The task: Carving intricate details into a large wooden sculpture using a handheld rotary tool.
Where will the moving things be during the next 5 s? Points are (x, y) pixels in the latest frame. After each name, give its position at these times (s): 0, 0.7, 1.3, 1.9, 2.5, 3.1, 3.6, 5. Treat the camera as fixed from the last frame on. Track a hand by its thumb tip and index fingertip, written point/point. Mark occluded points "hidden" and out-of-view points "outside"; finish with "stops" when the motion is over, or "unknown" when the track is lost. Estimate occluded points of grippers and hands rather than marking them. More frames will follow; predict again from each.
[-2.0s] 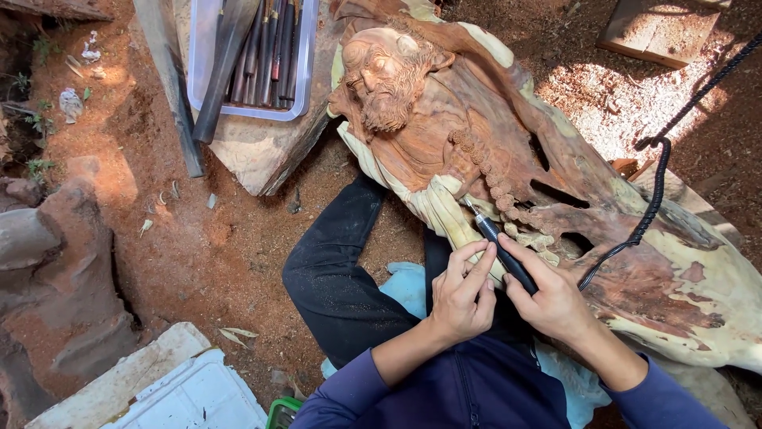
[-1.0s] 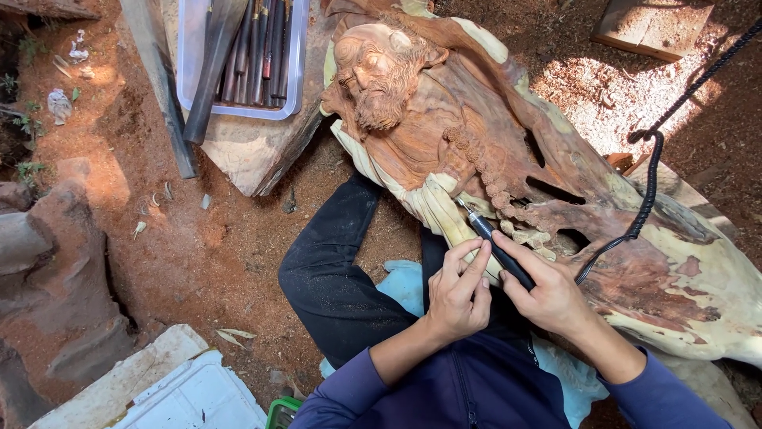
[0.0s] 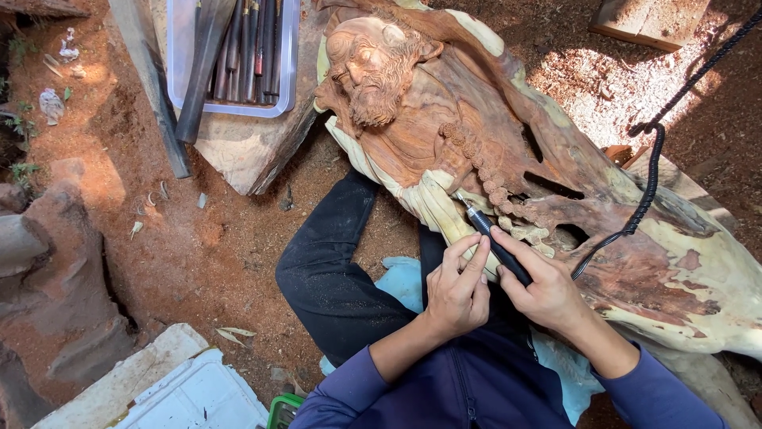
black rotary carving tool: (497, 245) (497, 244) (500, 248) (500, 248) (503, 248) (502, 250) (503, 252) (544, 276)
left hand: (480, 273)/(486, 239) (483, 273)/(488, 238) (489, 280)/(489, 241) (489, 280)/(491, 241) (489, 278)/(492, 240) (489, 281)/(492, 243) (492, 282)/(494, 246) outside
right hand: (501, 266)/(489, 232) (501, 267)/(490, 232) (502, 270)/(491, 236) (504, 270)/(492, 236) (504, 269)/(496, 235) (505, 272)/(495, 239) (508, 275)/(495, 240) (537, 305)/(554, 261)

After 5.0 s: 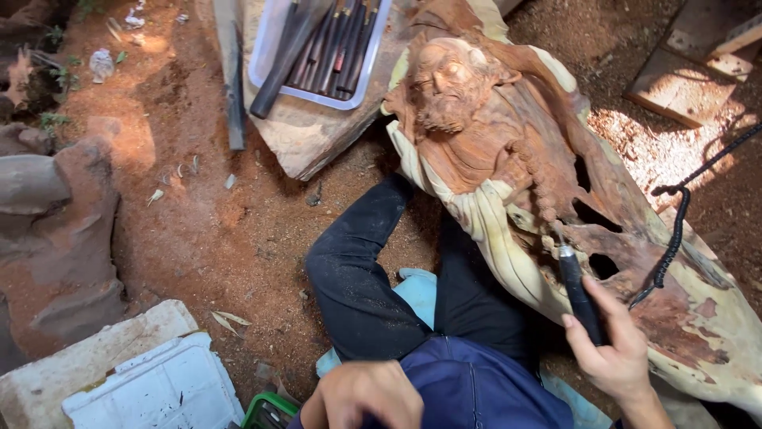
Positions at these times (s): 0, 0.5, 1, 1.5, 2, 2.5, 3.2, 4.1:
black rotary carving tool: (577, 292) (577, 307) (570, 313) (718, 305) (751, 319) (746, 347) outside (415, 260)
left hand: outside/(429, 423) (399, 424)/outside unknown
right hand: (567, 319)/(589, 279) (561, 333)/(591, 295) (561, 334)/(603, 293) (676, 323)/(705, 302) (699, 326)/(717, 310) (689, 346)/(712, 331) (730, 345)/(754, 342) (413, 287)/(438, 257)

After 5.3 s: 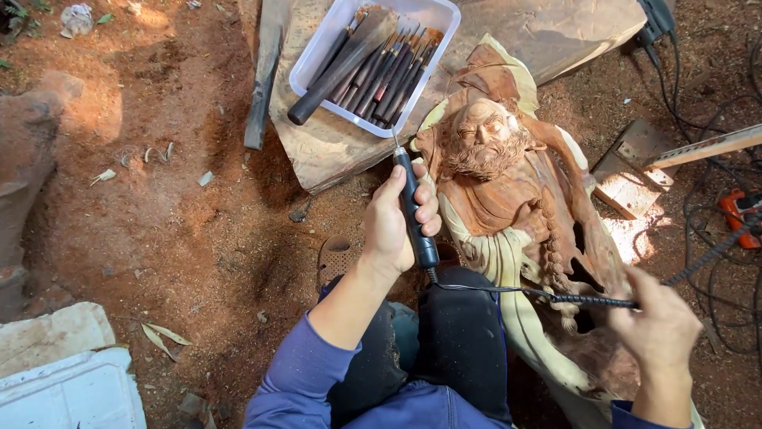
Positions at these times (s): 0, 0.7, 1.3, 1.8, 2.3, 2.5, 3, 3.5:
black rotary carving tool: (414, 209) (426, 194) (421, 213) (438, 215) (608, 262) (621, 250) (596, 205) (581, 191)
black coiled power cord: (607, 302) (626, 267) (643, 266) (642, 257) (701, 247) stops
left hand: (403, 168)/(421, 172) (415, 156)/(430, 162) (409, 180)/(424, 182) (428, 181)/(444, 183) (598, 225)/(611, 226) (608, 223)/(618, 226) (598, 208)/(579, 191) (599, 208)/(558, 182)
right hand: (613, 284)/(623, 266) (645, 263)/(675, 253) (650, 271)/(670, 255) (654, 269)/(669, 257) (619, 290)/(644, 246) (620, 277)/(628, 229) (604, 229)/(595, 193) (593, 220)/(579, 181)

